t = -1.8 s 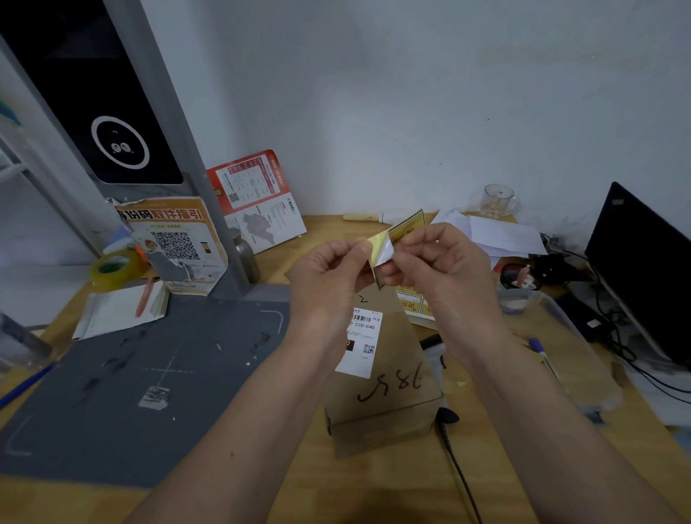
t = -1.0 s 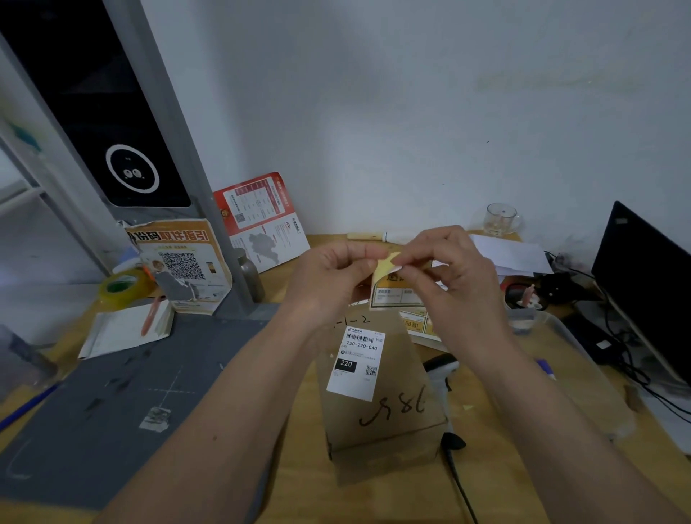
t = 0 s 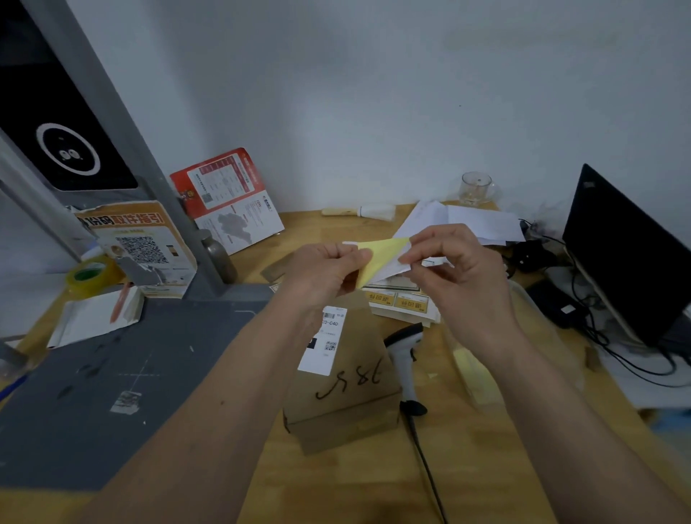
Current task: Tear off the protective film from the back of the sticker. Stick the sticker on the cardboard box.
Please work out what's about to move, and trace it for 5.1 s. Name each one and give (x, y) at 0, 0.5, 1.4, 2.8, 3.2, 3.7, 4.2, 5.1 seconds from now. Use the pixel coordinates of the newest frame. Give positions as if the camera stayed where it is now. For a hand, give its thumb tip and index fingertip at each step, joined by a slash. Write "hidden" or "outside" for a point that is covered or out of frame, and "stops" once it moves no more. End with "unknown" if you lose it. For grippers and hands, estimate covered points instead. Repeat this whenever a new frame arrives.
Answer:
yellow and white return sticker: (395, 270) (494, 285) (565, 318) (321, 281) (335, 283) (337, 288) (336, 288) (331, 283)
pale yellow sticker backing film: (377, 258) (469, 280) hidden hidden hidden hidden hidden hidden
left hand: (370, 256)/(369, 261) (443, 282)/(460, 279) (496, 301)/(496, 306) (306, 268)/(309, 274) (318, 264)/(316, 270) (318, 272)/(315, 278) (323, 277)/(318, 279) (329, 300)/(330, 278)
right hand: (404, 269)/(401, 262) (523, 277)/(526, 270) (588, 304)/(588, 295) (344, 285)/(338, 291) (356, 281)/(353, 296) (357, 282)/(355, 296) (354, 285)/(356, 294) (327, 306)/(344, 283)

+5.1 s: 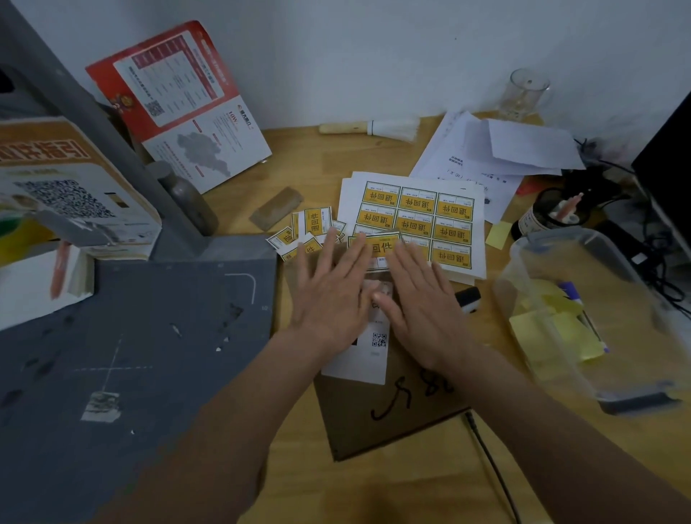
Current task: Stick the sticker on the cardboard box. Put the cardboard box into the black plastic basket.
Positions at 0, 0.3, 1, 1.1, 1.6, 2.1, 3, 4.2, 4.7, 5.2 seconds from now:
yellow and white return sticker: (377, 252) (373, 253) (376, 254) (376, 254) (377, 234) outside hidden hidden hidden hidden
cardboard box with shipping label: (380, 348) (380, 348) (380, 348) (380, 348) (378, 335) (635, 269) outside hidden hidden hidden
left hand: (377, 278)/(368, 239) (356, 252)/(340, 220) (380, 293)/(343, 252) (351, 293)/(301, 263) (315, 290)/(312, 307) (517, 180)/(484, 205) outside unknown
right hand: (378, 290)/(389, 247) (383, 253)/(389, 223) (389, 310)/(414, 267) (412, 303)/(438, 270) (422, 295)/(432, 284) outside unknown

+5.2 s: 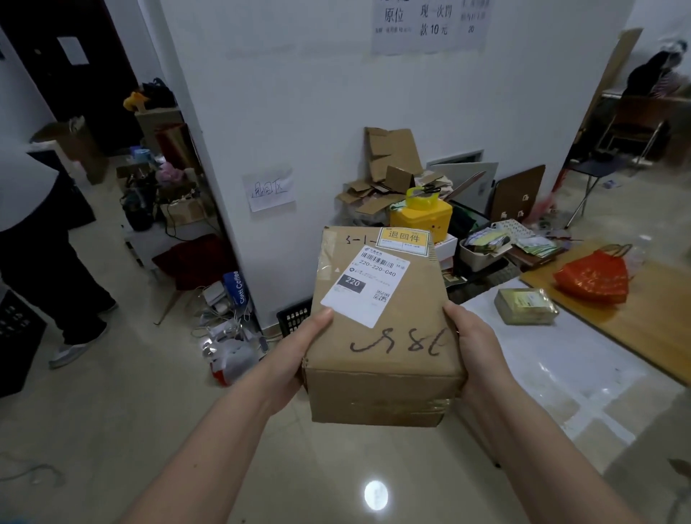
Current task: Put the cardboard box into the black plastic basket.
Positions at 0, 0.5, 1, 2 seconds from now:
yellow and white return sticker: (404, 241) (398, 189) (341, 160) (319, 260)
cardboard box with shipping label: (383, 322) (391, 245) (339, 199) (319, 281)
left hand: (335, 311)/(351, 322) (361, 239)/(366, 248) (314, 195)/(321, 208) (307, 291)/(302, 289)
right hand: (443, 301)/(430, 309) (429, 229)/(418, 237) (366, 184)/(364, 196) (337, 275)/(338, 275)

